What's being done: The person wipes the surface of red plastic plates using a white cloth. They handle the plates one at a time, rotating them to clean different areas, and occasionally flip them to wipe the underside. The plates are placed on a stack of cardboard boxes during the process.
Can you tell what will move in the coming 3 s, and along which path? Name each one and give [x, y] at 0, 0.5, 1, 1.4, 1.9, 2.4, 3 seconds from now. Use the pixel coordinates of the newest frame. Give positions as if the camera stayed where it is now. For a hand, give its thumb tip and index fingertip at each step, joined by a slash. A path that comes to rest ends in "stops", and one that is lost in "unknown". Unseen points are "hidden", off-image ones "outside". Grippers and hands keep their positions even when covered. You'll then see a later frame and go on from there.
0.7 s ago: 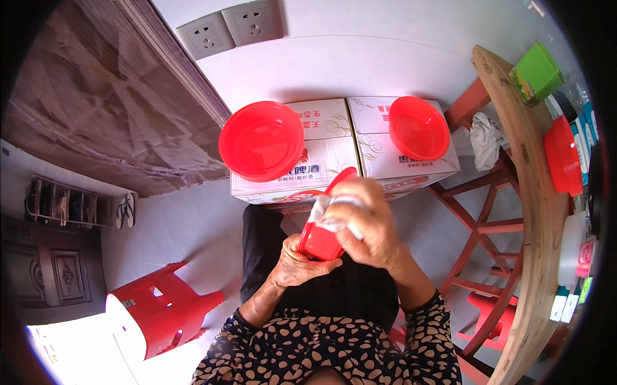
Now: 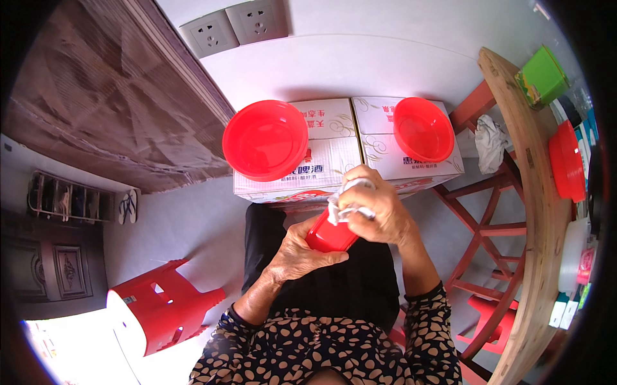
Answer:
red plastic bowl: [334, 221] [334, 215] [325, 207] [314, 203] [323, 204] [333, 201] [326, 206]
white cloth: [349, 202] [364, 179] [309, 214] [368, 190] [361, 175] [312, 216] [324, 186]
left hand: [347, 259]/[343, 225] [337, 262]/[331, 238] [328, 261]/[322, 232] [303, 257]/[293, 207] [322, 242]/[314, 207] [301, 226]/[315, 214] [292, 210]/[317, 199]
right hand: [349, 215]/[346, 204] [362, 182]/[359, 171] [316, 231]/[309, 215] [374, 182]/[359, 163] [361, 195]/[364, 165] [314, 239]/[308, 222] [327, 208]/[323, 188]

